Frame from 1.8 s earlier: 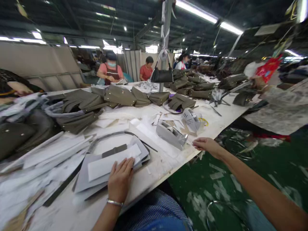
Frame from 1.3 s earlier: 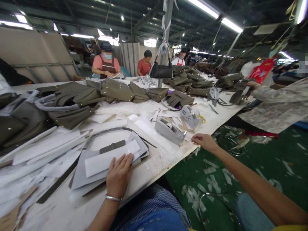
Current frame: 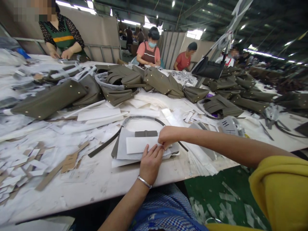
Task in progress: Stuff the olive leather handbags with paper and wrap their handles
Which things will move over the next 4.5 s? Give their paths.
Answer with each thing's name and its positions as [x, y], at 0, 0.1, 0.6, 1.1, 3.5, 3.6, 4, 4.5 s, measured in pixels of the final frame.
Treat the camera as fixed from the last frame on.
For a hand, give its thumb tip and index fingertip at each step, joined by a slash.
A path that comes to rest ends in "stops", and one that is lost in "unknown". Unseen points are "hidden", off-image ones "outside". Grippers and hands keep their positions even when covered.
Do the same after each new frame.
olive leather handbag with white wrapping: [143, 145] [143, 145] [143, 145] [143, 145] [145, 139] [145, 138] [138, 134] [139, 132]
piece of clear tape: [162, 146] [162, 146] [162, 145] [160, 134] hidden hidden hidden hidden
left hand: [162, 156]/[165, 149] [162, 156]/[164, 149] [161, 158]/[166, 152] [162, 158]/[166, 152] [126, 156]/[133, 147] [127, 156]/[132, 146] [123, 154]/[124, 142] [125, 153]/[124, 142]
right hand: [165, 148]/[165, 146] [165, 148]/[164, 146] [163, 147]/[163, 140] [158, 137]/[159, 132] unknown

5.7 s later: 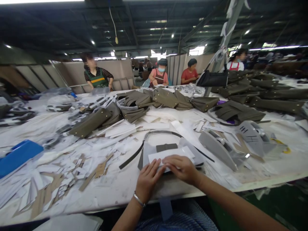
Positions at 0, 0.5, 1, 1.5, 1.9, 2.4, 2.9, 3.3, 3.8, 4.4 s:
olive leather handbag with white wrapping: [169, 155] [165, 163] [167, 165] [167, 164] [167, 164] [171, 163] stops
left hand: [156, 172]/[164, 165] [159, 182]/[167, 174] [160, 185]/[168, 177] [162, 185]/[169, 176] [161, 185]/[166, 174] [156, 184]/[158, 173] [158, 185]/[162, 174] [167, 198]/[161, 174] [157, 185]/[162, 176] [156, 185]/[162, 176]
right hand: [167, 166]/[162, 163] [149, 139]/[152, 138] [149, 138]/[150, 137] [144, 133]/[146, 133] [155, 159]/[153, 160] [166, 184]/[157, 183] [161, 180]/[155, 165] [162, 186]/[155, 166] [160, 164]/[156, 156] [156, 167]/[153, 164]

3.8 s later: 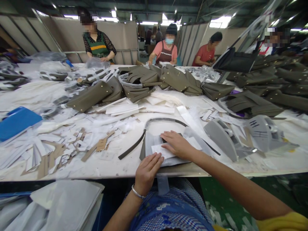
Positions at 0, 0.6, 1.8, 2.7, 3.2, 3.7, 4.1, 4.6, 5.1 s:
translucent wrapping strip: [163, 185] [163, 185] [169, 195] [160, 154] hidden hidden hidden hidden hidden
piece of clear tape: hidden hidden hidden hidden hidden [235, 136] [266, 149] [253, 156] [254, 164]
left hand: [157, 166]/[164, 159] [156, 166]/[163, 159] [158, 163]/[165, 157] [158, 164]/[162, 156] [158, 163]/[162, 153] [160, 164]/[163, 155] [160, 165]/[163, 154] [159, 165]/[162, 154] [158, 162]/[159, 152]
right hand: [162, 147]/[158, 139] [158, 149]/[154, 146] [177, 196]/[166, 194] [158, 148]/[160, 144] [234, 136]/[233, 133] [233, 132]/[237, 139] [278, 148]/[273, 153] [258, 157]/[253, 160] [264, 170]/[257, 169]

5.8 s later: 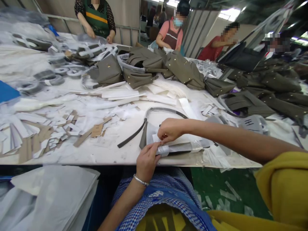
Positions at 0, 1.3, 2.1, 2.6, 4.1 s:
piece of clear tape: [161, 146] [161, 133] [159, 138] hidden hidden
left hand: [157, 153]/[160, 143] [160, 153]/[165, 148] [159, 154]/[165, 147] [153, 151]/[158, 143] [155, 137]/[156, 131]
right hand: [163, 145]/[164, 142] [157, 123]/[160, 121] [154, 132]/[152, 128] [179, 118]/[177, 115] [158, 139]/[160, 131]

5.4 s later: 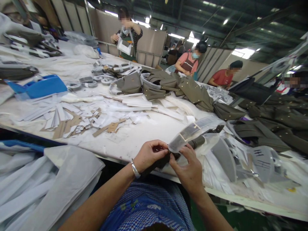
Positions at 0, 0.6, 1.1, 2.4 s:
olive leather handbag with white wrapping: [179, 154] [180, 154] [184, 148] [188, 150]
left hand: [171, 152]/[169, 149] [171, 152]/[169, 150] [169, 151]/[171, 149] [251, 122]/[232, 131]
right hand: [173, 154]/[174, 151] [174, 155]/[173, 153] [175, 152]/[174, 149] [228, 137]/[227, 129]

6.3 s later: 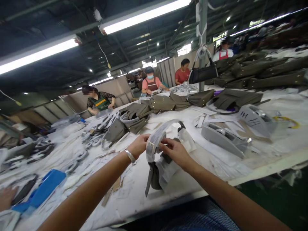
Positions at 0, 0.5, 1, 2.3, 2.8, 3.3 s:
olive leather handbag with white wrapping: [166, 164] [166, 165] [167, 165] hidden hidden [158, 158]
coiled strap in translucent wrap: [155, 144] [162, 140] [166, 139] hidden hidden [154, 137]
left hand: [161, 143]/[160, 141] [162, 134]/[160, 134] [166, 140]/[164, 139] unknown
right hand: [160, 145]/[158, 143] [165, 139]/[164, 144] [167, 140]/[163, 142] [261, 140]/[253, 140] [256, 138]/[257, 142] [258, 129]/[255, 127]

